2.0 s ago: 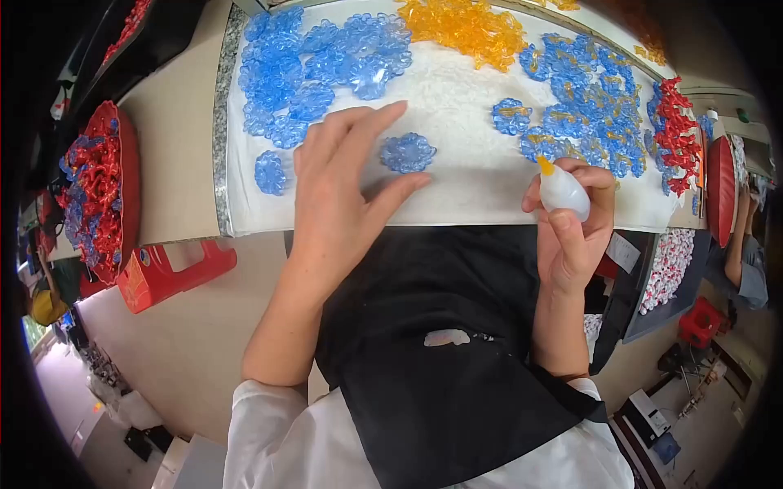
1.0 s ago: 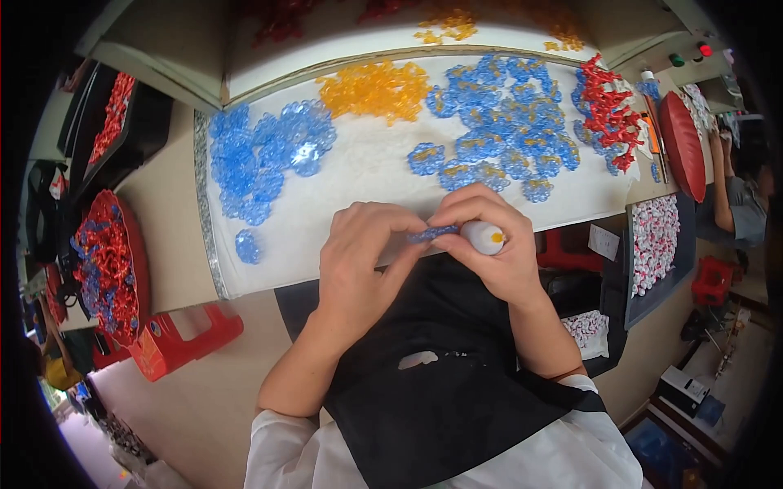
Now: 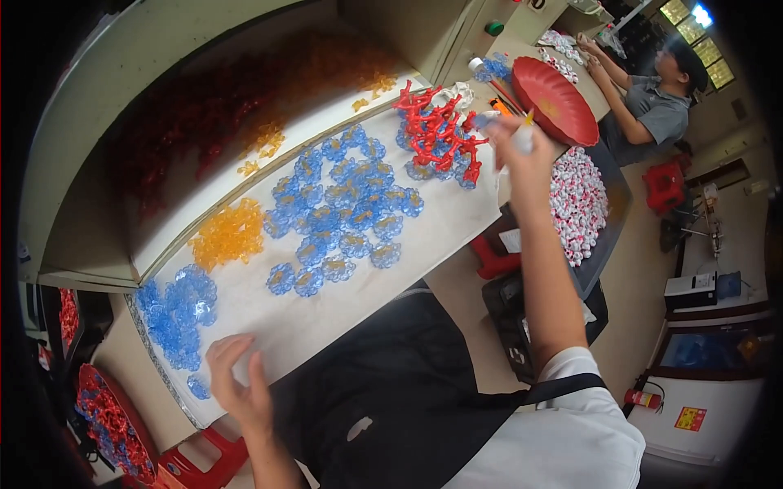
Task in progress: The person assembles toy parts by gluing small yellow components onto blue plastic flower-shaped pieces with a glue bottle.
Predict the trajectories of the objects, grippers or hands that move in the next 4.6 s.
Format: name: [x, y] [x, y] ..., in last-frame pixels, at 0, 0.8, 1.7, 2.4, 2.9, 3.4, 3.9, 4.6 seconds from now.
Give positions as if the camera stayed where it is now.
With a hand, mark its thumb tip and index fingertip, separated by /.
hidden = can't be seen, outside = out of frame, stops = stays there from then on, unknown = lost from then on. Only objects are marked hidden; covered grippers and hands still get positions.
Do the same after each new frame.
white glue bottle with yellow nozzle: [524, 137] [459, 211] [330, 304] [319, 325] [315, 326] [340, 302] [337, 309] [320, 327]
blue plastic flower: [198, 386] [198, 386] [266, 329] [270, 333] [270, 332] [275, 301] stops
small yellow plastic part: hidden hidden hidden hidden hidden hidden [243, 297] [287, 340]
left hand: [256, 353]/[247, 344] [229, 379]/[204, 371] [280, 347]/[255, 316] [284, 344]/[257, 325] [283, 344]/[255, 327] [242, 264]/[235, 249] [245, 317]/[242, 316] [278, 355]/[254, 333]
right hand: [491, 128]/[492, 123] [425, 210]/[429, 171] [331, 329]/[313, 285] [313, 345]/[311, 315] [311, 346]/[306, 316] [330, 329]/[346, 289] [320, 328]/[320, 298] [294, 341]/[293, 329]

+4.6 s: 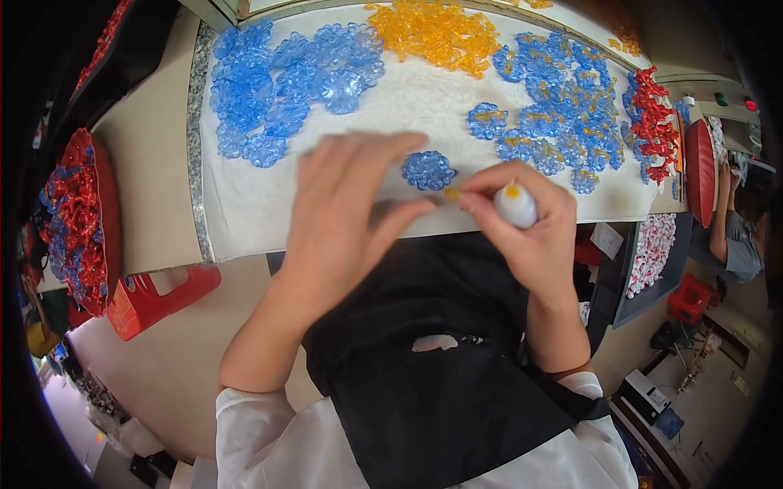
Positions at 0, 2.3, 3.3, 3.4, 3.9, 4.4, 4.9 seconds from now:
white glue bottle with yellow nozzle: [515, 205] [579, 205] [525, 206] [525, 207] [510, 193] [469, 196] [493, 198]
blue plastic flower: hidden hidden [373, 168] [376, 176] [385, 169] stops
small yellow plastic part: [451, 193] [476, 135] stops
left hand: [421, 204]/[422, 158] [372, 106]/[352, 63] [381, 198]/[385, 139] [383, 198]/[385, 138] [382, 195]/[371, 157] [386, 191]/[373, 156] [393, 190]/[381, 153]
right hand: [462, 200]/[469, 186] [532, 198]/[553, 153] [507, 229]/[516, 174] [509, 230]/[520, 174] [486, 213]/[516, 174] [433, 218]/[466, 179] [451, 221]/[491, 182]

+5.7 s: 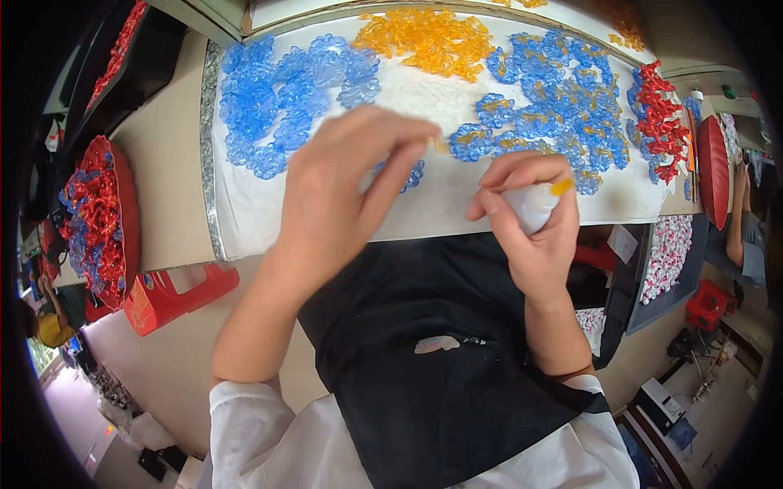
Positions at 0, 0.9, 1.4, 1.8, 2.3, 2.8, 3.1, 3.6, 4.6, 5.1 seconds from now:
white glue bottle with yellow nozzle: [533, 204] [443, 153] [435, 156] [420, 151] [421, 152] [411, 140] [418, 141] [411, 133] [391, 130] [596, 149]
small yellow plastic part: [438, 144] [398, 168] [397, 168] [393, 166] [394, 168] hidden hidden hidden hidden [408, 163]
left hand: [407, 151]/[417, 135] [392, 193]/[379, 162] [395, 193]/[378, 161] [390, 189]/[377, 161] [393, 190]/[374, 161] [391, 185]/[374, 159] [391, 185]/[377, 160] [394, 183]/[382, 155] [391, 182]/[373, 155] [403, 193]/[390, 164]
right hand: [477, 209]/[505, 176] [416, 166]/[423, 156] [408, 165]/[423, 151] [413, 164]/[422, 152] [416, 167]/[418, 150] [414, 158]/[414, 142] [412, 158]/[412, 141] [415, 149]/[413, 131] [412, 152]/[413, 132] [532, 163]/[542, 122]

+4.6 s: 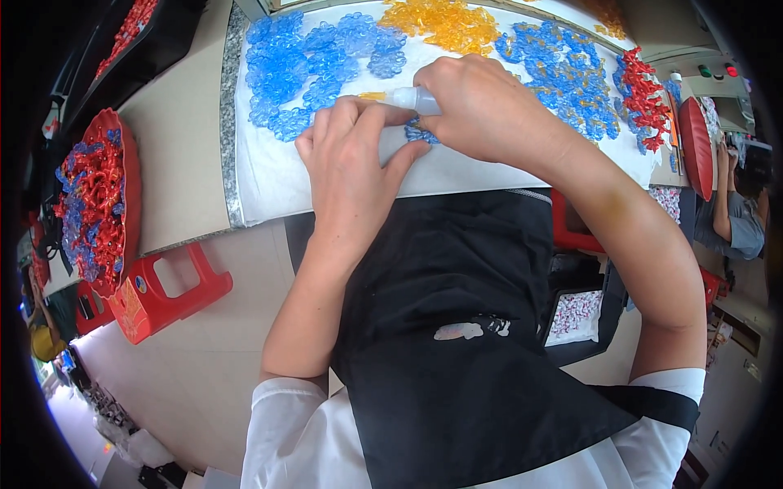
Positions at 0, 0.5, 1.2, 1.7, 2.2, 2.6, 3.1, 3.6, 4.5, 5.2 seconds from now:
white glue bottle with yellow nozzle: [415, 100] [598, 106] [543, 175] [517, 151] [537, 163] [528, 169] [505, 167] [502, 167] [535, 159] [510, 196]
blue plastic flower: [421, 131] [432, 133] [488, 108] stops
small yellow plastic part: hidden [432, 129] [487, 105] stops
small yellow plastic part: hidden hidden hidden hidden hidden hidden hidden hidden [401, 51] [461, 207]
left hand: [414, 148]/[399, 121] [425, 158]/[416, 129] [368, 107]/[363, 76] [437, 172]/[425, 128] [428, 176]/[438, 128] [428, 174]/[423, 132] [428, 173]/[424, 131] [429, 173]/[424, 131] [383, 46]/[381, 43] [447, 225]/[452, 207]
right hand: [435, 120]/[434, 103] [549, 119]/[553, 87] [518, 192]/[527, 124] [504, 167]/[502, 123] [528, 187]/[543, 148] [504, 183]/[535, 150] [470, 186]/[503, 151] [469, 188]/[502, 150] [509, 171]/[531, 136] [463, 215]/[461, 199]

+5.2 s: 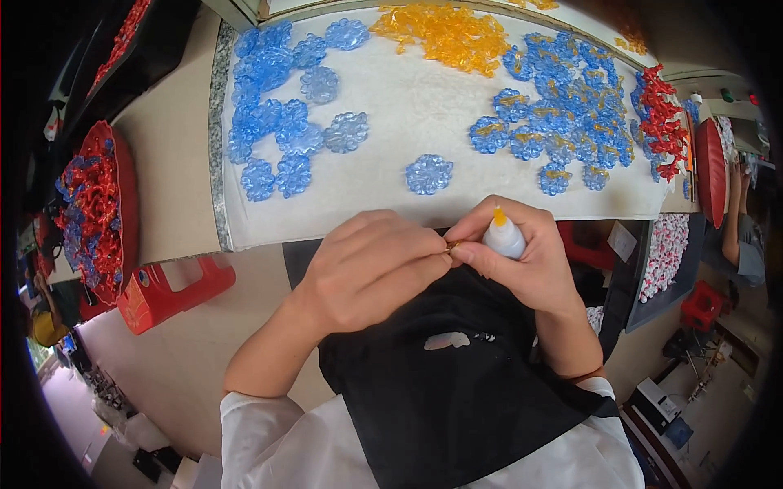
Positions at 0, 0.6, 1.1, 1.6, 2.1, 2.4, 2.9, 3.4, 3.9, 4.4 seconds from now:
white glue bottle with yellow nozzle: [504, 236] [510, 175] [501, 190] [473, 155] [465, 153] [464, 149] [447, 151] [437, 148] [581, 221] [514, 201]
blue plastic flower: [429, 174] [429, 174] [429, 174] [428, 177] [428, 178] [429, 178] [426, 178] [419, 176] [458, 106] [458, 106]
small yellow plastic part: [449, 247] [453, 182] [434, 196] [428, 172] [427, 173] [428, 174] [424, 171] [440, 138] [458, 102] [458, 102]
left hand: [434, 262]/[439, 248] [422, 201]/[411, 163] [427, 209]/[418, 181] [421, 200]/[413, 165] unknown
right hand: [452, 253]/[452, 236] [455, 182]/[463, 173] [445, 195]/[452, 184] [440, 169]/[450, 158] [437, 166]/[450, 157] [437, 165]/[449, 154] [438, 164]/[444, 153] [432, 161]/[440, 143] [560, 235]/[579, 189] [499, 225]/[498, 180]

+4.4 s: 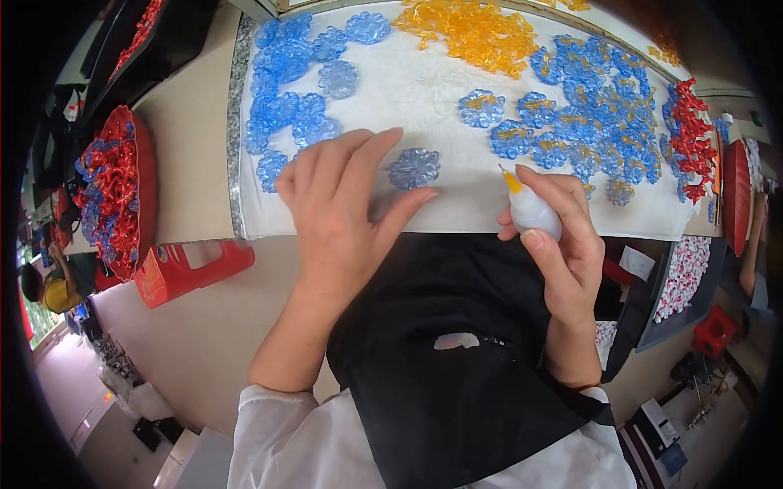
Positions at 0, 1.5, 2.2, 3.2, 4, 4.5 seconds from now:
white glue bottle with yellow nozzle: [533, 211] [567, 207] [522, 221] [482, 152] [465, 140] [454, 149]
blue plastic flower: [414, 169] [414, 169] [414, 169] [429, 174] stops
small yellow plastic part: hidden hidden [431, 197] [432, 165] [431, 169] [427, 170]
left hand: [418, 191]/[400, 148] [411, 91]/[405, 63] [420, 202]/[416, 184] [426, 197]/[409, 163] stops
right hand: [516, 235]/[519, 187] [531, 225]/[582, 199] [462, 234]/[484, 198] [448, 165]/[456, 155] [439, 155]/[455, 142] [437, 167]/[443, 147]

